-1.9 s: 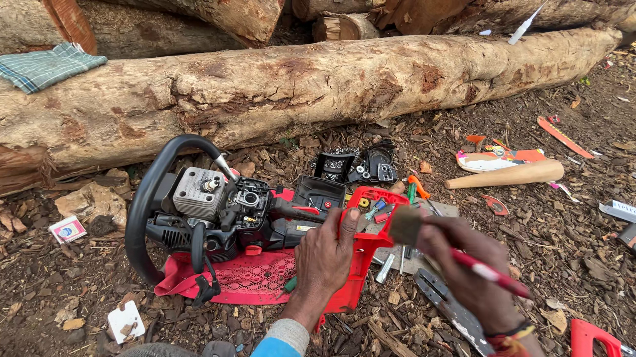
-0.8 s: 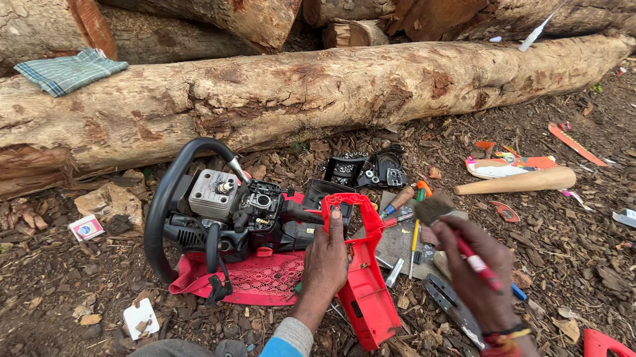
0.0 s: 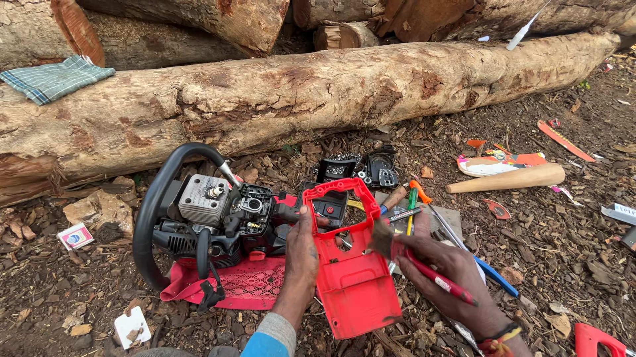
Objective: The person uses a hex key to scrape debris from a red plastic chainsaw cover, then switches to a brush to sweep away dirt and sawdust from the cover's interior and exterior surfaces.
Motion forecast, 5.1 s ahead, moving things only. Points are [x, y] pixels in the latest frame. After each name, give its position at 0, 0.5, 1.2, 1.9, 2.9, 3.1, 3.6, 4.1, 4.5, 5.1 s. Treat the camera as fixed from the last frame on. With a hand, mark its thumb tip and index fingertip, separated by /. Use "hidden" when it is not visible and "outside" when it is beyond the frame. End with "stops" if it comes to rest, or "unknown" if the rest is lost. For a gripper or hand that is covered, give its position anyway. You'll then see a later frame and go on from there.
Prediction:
red-handled paintbrush: [417, 263] [464, 257] [405, 275] [423, 269] [457, 244] [432, 257] [415, 260] [426, 268] [425, 264] [422, 265]
left hand: [301, 210]/[325, 224] [308, 212]/[330, 227] [311, 216]/[333, 232] [327, 215]/[336, 224] [305, 218]/[328, 234] [308, 218]/[331, 235] [315, 219]/[335, 240] [328, 223]/[338, 238] [324, 225]/[333, 244] [327, 222]/[335, 233]
right hand: [401, 261]/[399, 236] [441, 250]/[435, 235] [391, 263]/[391, 240] [397, 263]/[398, 262] [436, 233]/[439, 211] [414, 245]/[422, 219] [399, 256]/[398, 229] [401, 262]/[401, 256] [404, 253]/[402, 242] [397, 260]/[400, 254]

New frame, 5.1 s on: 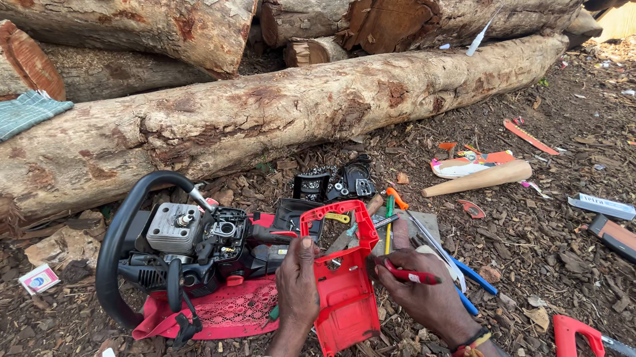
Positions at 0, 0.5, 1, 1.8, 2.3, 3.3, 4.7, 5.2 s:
red plastic chainsaw cover: [341, 277] [334, 276] [337, 272] [339, 264] [342, 263] [353, 253] [314, 244] [316, 241]
red-handled paintbrush: [401, 273] [418, 294] [457, 250] [371, 308] [365, 289] [383, 290] [406, 267] [408, 276]
left hand: [304, 239]/[314, 249] [296, 236]/[311, 248] [281, 233]/[308, 243] [281, 234]/[309, 249] [286, 233]/[313, 252] [315, 246]/[335, 238] [244, 237]/[280, 238] [255, 230]/[293, 238]
right hand: [377, 270]/[380, 264] [410, 305]/[426, 311] [432, 238]/[433, 235] [353, 313]/[371, 317] [352, 285]/[364, 288] [353, 270]/[349, 275] [387, 253]/[372, 263] [378, 268]/[372, 274]

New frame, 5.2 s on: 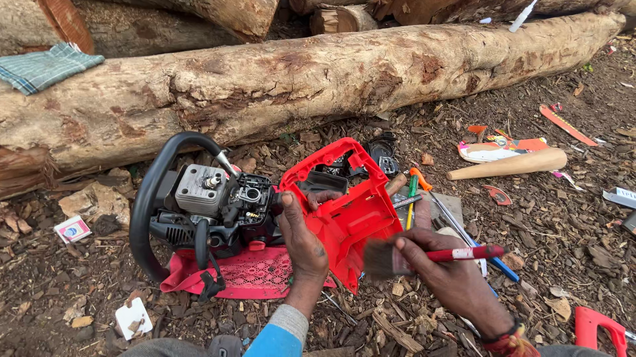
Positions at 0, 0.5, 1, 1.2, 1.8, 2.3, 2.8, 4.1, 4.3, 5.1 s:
red plastic chainsaw cover: [340, 213] [334, 209] [317, 208] [318, 208] [311, 210] [331, 231] [324, 226] [349, 226] [371, 217] [371, 229]
red-handled paintbrush: [429, 256] [423, 259] [407, 268] [429, 254] [421, 266] [417, 256] [393, 268] [429, 250] [405, 256] [389, 291]
left hand: [281, 198]/[316, 209] [267, 197]/[298, 201] [241, 203]/[280, 206] [245, 199]/[281, 204] [238, 198]/[272, 206] [257, 204]/[291, 216] [262, 200]/[296, 213] [320, 201]/[332, 211] [359, 211]/[348, 219] [338, 218]/[354, 216]
right hand: [399, 246]/[392, 251] [396, 244]/[390, 239] [383, 260]/[369, 268] [402, 237]/[387, 238] [398, 252]/[389, 244] [403, 231]/[403, 215] [379, 257]/[378, 244] [403, 243]/[410, 228] [386, 253]/[388, 236] [372, 301]/[367, 298]

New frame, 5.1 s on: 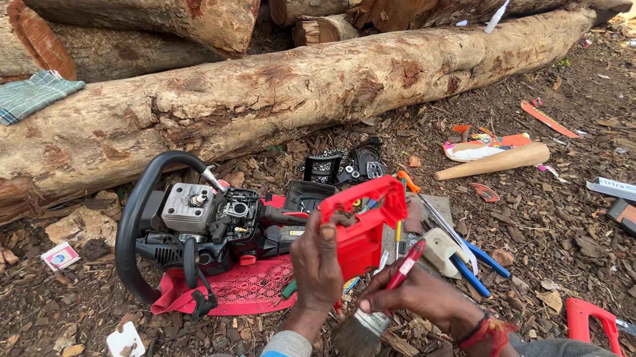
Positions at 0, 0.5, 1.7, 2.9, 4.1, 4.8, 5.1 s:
red plastic chainsaw cover: [360, 236] [365, 232] [335, 242] [374, 269] [358, 268] [355, 265] [371, 263]
red-handled paintbrush: [383, 296] [403, 252] [426, 264] [400, 279] [463, 241] [458, 227] [432, 247]
left hand: [325, 228]/[343, 224] [328, 233]/[352, 228] [273, 214]/[305, 226] [328, 224]/[351, 227] [330, 221]/[346, 231] [310, 215]/[333, 222] [301, 217]/[331, 218]
right hand: [367, 308]/[362, 305] [383, 242]/[382, 253] [409, 258]/[404, 266] [384, 281]/[379, 292] [447, 221]/[444, 207] [445, 211]/[433, 212] [407, 249]/[403, 248]

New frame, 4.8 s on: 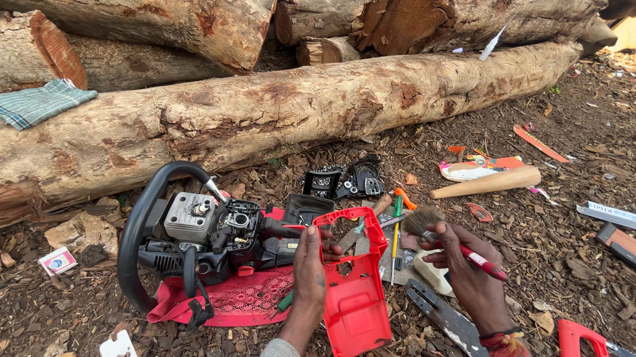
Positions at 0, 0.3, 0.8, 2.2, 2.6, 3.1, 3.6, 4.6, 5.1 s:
red plastic chainsaw cover: [351, 280] [367, 279] [522, 253] [376, 318] stops
red-handled paintbrush: [453, 245] [427, 264] [444, 225] [460, 242] [439, 239] [418, 260] [399, 271] [378, 274] [381, 288]
left hand: [309, 229]/[330, 236] [300, 230]/[329, 232] [271, 226]/[324, 214] [354, 242]/[381, 248] [343, 242]/[378, 251] [372, 286]/[361, 257] [360, 299]/[360, 265] [359, 313]/[376, 290] [356, 295]/[358, 284]
right hand: [440, 229]/[429, 229] [402, 266]/[399, 265] [475, 237]/[455, 234] [457, 231]/[435, 237] [431, 237]/[424, 240] [420, 243]/[407, 259] [404, 255]/[390, 270] [382, 261]/[369, 273] [390, 275]/[377, 285]

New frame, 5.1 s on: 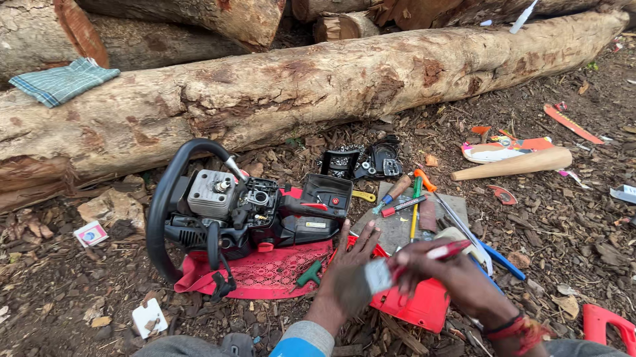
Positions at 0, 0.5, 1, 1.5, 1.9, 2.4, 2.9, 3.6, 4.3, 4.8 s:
red-handled paintbrush: [399, 268] [396, 279] [393, 272] [395, 297] [447, 240] [428, 259] [432, 235] [450, 238] [437, 277] [387, 227]
left hand: [373, 275]/[374, 264] [377, 291]/[374, 270] [320, 212]/[383, 216] [288, 217]/[348, 214] [319, 205]/[378, 217] [342, 208]/[390, 215] [344, 207]/[388, 214] [391, 266]/[392, 234] [456, 297]/[453, 294] [399, 237]/[400, 243]
right hand: [409, 255]/[395, 264] [407, 271]/[396, 281] [407, 264]/[393, 267] [418, 302]/[407, 298] [451, 236]/[438, 234] [420, 255]/[409, 264] [440, 234]/[425, 233] [444, 234]/[435, 236] [458, 220]/[395, 216] [409, 266]/[408, 242]

